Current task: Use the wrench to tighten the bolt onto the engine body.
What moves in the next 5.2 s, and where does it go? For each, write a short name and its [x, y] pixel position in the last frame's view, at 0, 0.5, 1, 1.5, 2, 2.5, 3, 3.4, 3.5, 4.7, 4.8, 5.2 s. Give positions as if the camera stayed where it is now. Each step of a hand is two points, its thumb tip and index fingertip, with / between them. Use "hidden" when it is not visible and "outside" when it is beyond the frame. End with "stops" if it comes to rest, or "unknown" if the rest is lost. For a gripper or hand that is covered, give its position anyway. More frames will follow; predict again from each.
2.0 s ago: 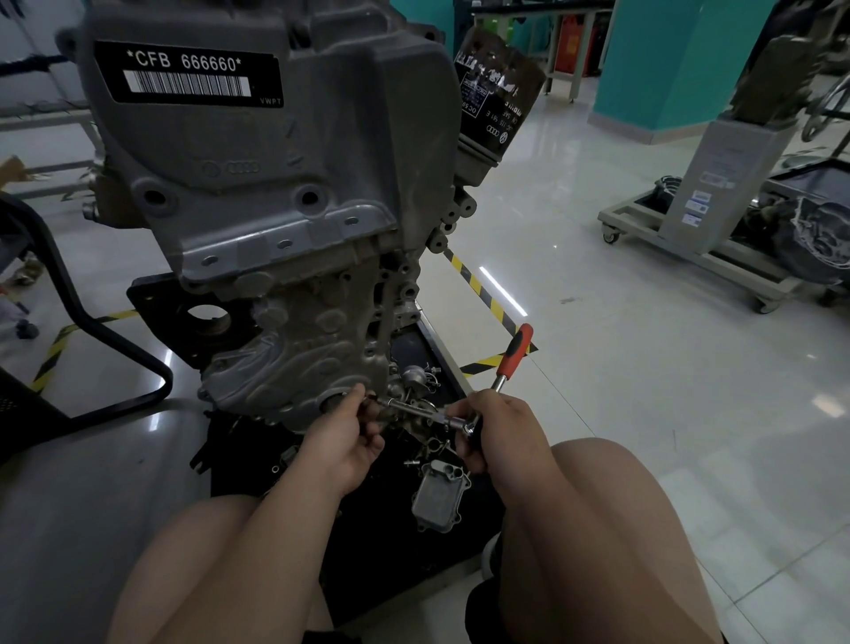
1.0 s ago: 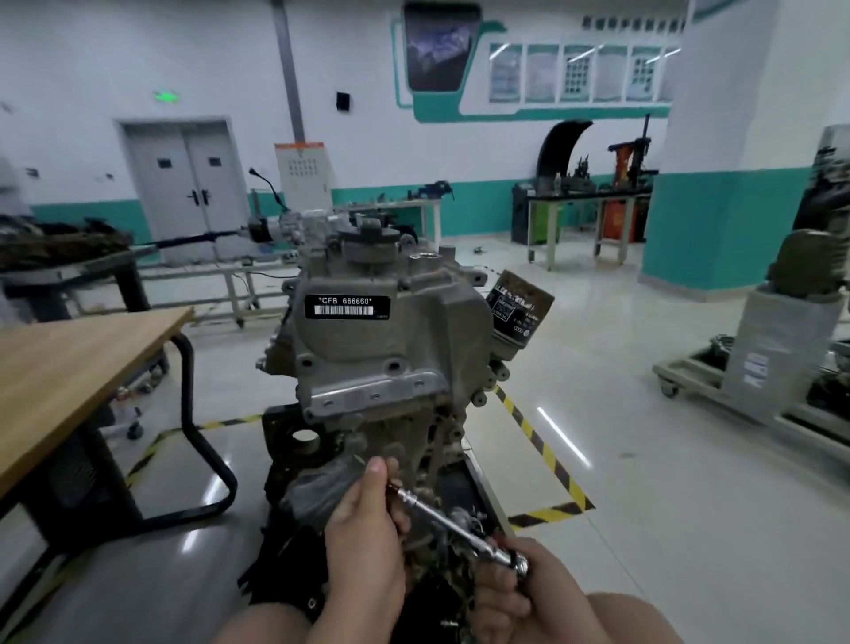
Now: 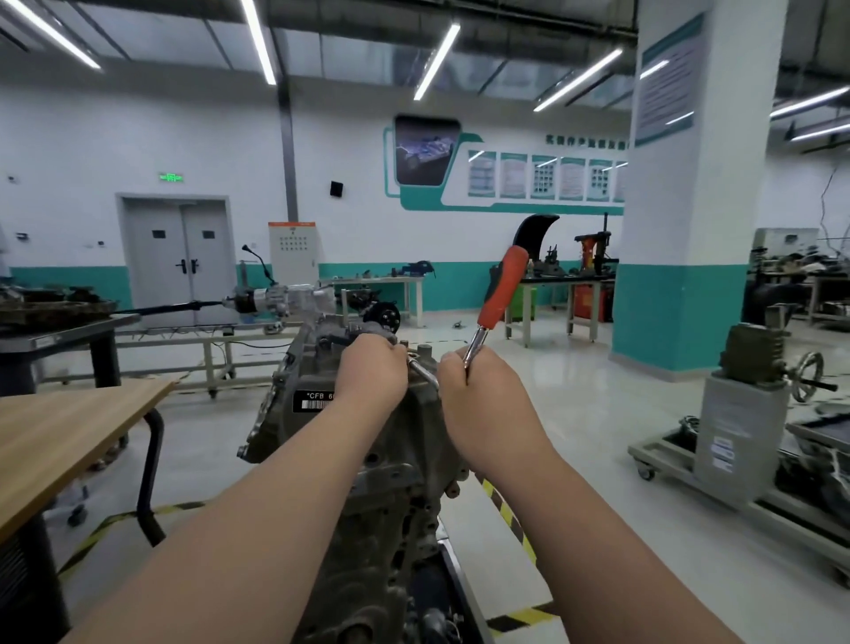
red-handled ratchet wrench with extension: [477, 343] [460, 343] [447, 348] [446, 337] [453, 341] [448, 342] [465, 395] [462, 383] [436, 366] [462, 353] [436, 348] [454, 356]
left hand: [393, 342]/[393, 371] [389, 350]/[395, 377] [390, 369]/[392, 346] [394, 375]/[392, 354] [409, 369]/[426, 389] [418, 362]/[432, 377] [406, 366]/[413, 395] [409, 365]/[421, 382] [410, 363]/[422, 380] [416, 355]/[447, 368] [416, 354]/[441, 363] [413, 356]/[438, 375]
right hand: [450, 356]/[450, 389] [434, 358]/[439, 381] [420, 361]/[425, 375] [420, 346]/[423, 366] [431, 346]/[434, 363] [420, 343]/[425, 363] [404, 373]/[391, 374] [410, 372]/[403, 384] [395, 377]/[411, 370] [428, 350]/[423, 365] [416, 349]/[425, 354] [423, 359]/[408, 377]

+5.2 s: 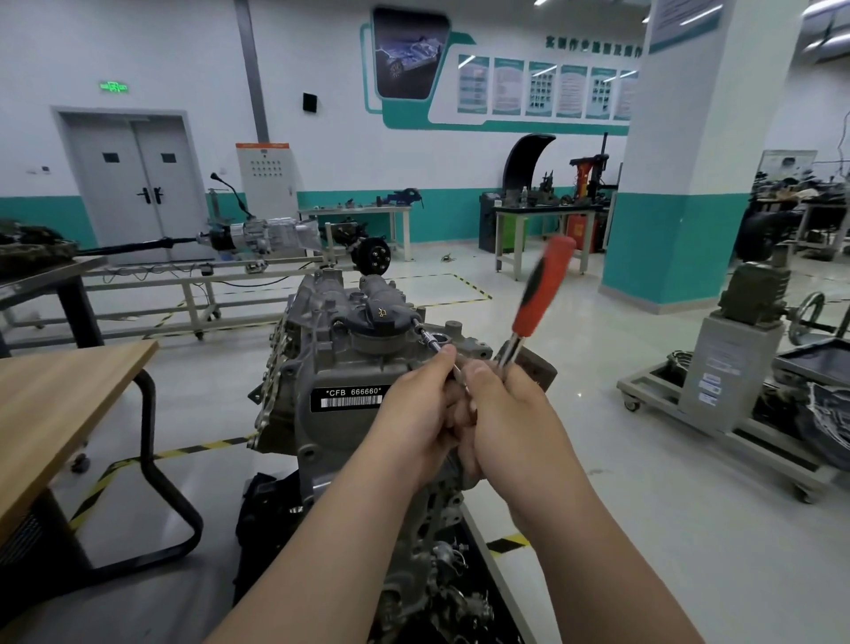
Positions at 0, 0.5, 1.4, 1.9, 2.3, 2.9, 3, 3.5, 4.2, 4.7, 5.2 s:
red-handled ratchet wrench with extension: [507, 352] [492, 401] [501, 362] [480, 406] [487, 370] [523, 378] [484, 395] [477, 399] [507, 369] [490, 413] [485, 409]
left hand: [451, 345]/[486, 373] [453, 349]/[476, 373] [445, 347]/[487, 376] [452, 349]/[468, 381] [453, 351]/[472, 379] [442, 353]/[450, 391] [455, 356]/[454, 411] [462, 362]/[468, 417] [462, 362]/[474, 393] [467, 367]/[495, 384] [466, 364]/[491, 392]
right hand: [473, 360]/[456, 382] [498, 366]/[471, 358] [466, 362]/[444, 385] [488, 374]/[442, 390] [440, 392]/[468, 383] [483, 360]/[444, 431] [495, 360]/[445, 429] [487, 365]/[451, 426] [463, 380]/[471, 447] [497, 384]/[477, 429] [494, 377]/[459, 436]

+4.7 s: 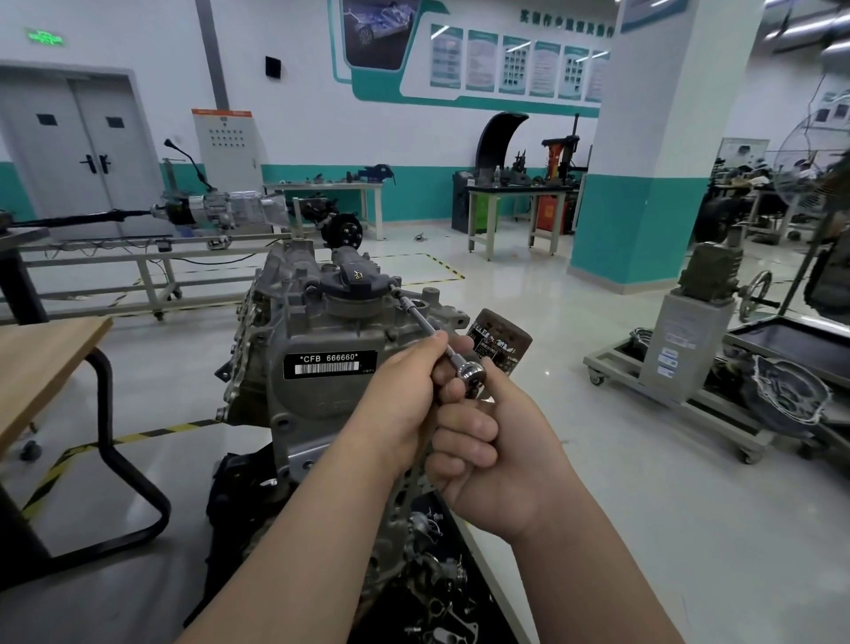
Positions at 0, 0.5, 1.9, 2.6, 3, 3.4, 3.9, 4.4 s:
red-handled ratchet wrench with extension: [469, 374] [464, 370] [447, 375] [494, 347] [479, 345] [451, 382] [430, 377] [451, 338]
left hand: [445, 331]/[473, 346] [444, 327]/[469, 353] [410, 328]/[440, 345] [430, 323]/[446, 346] [430, 321]/[451, 348] [429, 332]/[459, 352] [422, 324]/[438, 352] [422, 326]/[438, 348]
right hand: [476, 345]/[456, 387] [472, 338]/[438, 396] [452, 350]/[425, 376] [438, 350]/[452, 414] [432, 348]/[447, 405] [463, 360]/[424, 400] [444, 348]/[401, 400] [400, 348]/[437, 387]

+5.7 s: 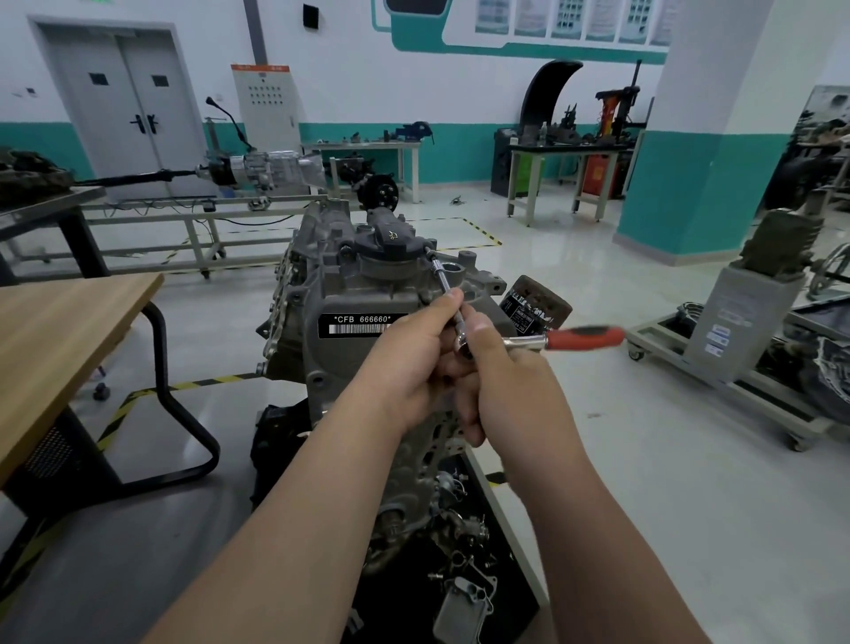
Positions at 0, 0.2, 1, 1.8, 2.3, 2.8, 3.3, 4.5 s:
red-handled ratchet wrench with extension: [521, 343] [510, 302] [480, 338] [522, 292] [493, 328] [489, 330] [535, 308] [483, 343]
left hand: [461, 292]/[471, 319] [465, 289]/[482, 316] [461, 296]/[491, 320] [474, 296]/[501, 317] [470, 289]/[493, 317] [473, 291]/[495, 318] [469, 297]/[485, 325] [471, 297]/[491, 328]
right hand: [472, 311]/[452, 392] [447, 312]/[476, 367] [496, 315]/[451, 345] [474, 313]/[517, 361] [510, 301]/[475, 352] [497, 308]/[476, 330] [470, 303]/[484, 380] [495, 320]/[466, 349]

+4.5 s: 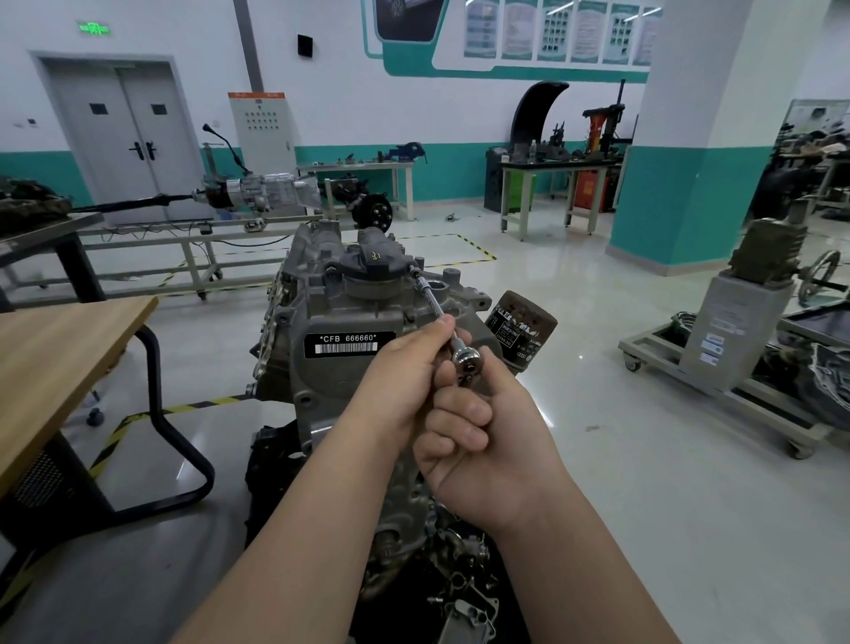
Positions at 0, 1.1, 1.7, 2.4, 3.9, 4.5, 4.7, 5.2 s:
red-handled ratchet wrench with extension: [465, 359] [459, 359] [462, 362] [480, 315] [502, 324] [514, 354] [459, 360] [457, 354]
right hand: [476, 336]/[445, 365] [470, 335]/[429, 369] [472, 335]/[434, 363] [436, 332]/[464, 361] [441, 334]/[466, 391] [469, 328]/[438, 397] [466, 328]/[426, 360] [472, 324]/[436, 350]

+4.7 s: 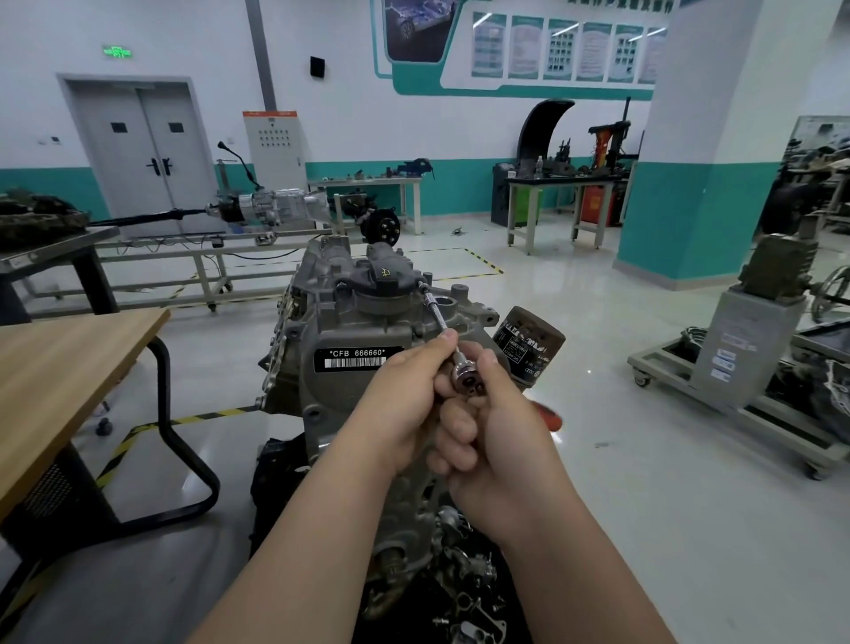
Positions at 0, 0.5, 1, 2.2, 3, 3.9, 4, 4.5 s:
red-handled ratchet wrench with extension: [467, 376] [465, 370] [508, 315] [466, 353] [454, 325] [464, 374] [464, 372] [476, 305]
left hand: [456, 330]/[484, 360] [459, 328]/[473, 363] [464, 318]/[476, 346] [459, 322]/[473, 350] [459, 327]/[466, 345] [455, 326]/[473, 356] [456, 325]/[471, 355] [461, 319]/[476, 340]
right hand: [475, 345]/[435, 376] [480, 340]/[445, 367] [451, 329]/[479, 389] [478, 330]/[443, 355] [438, 348]/[479, 368] [477, 347]/[431, 372] [473, 342]/[430, 375] [440, 333]/[468, 365]

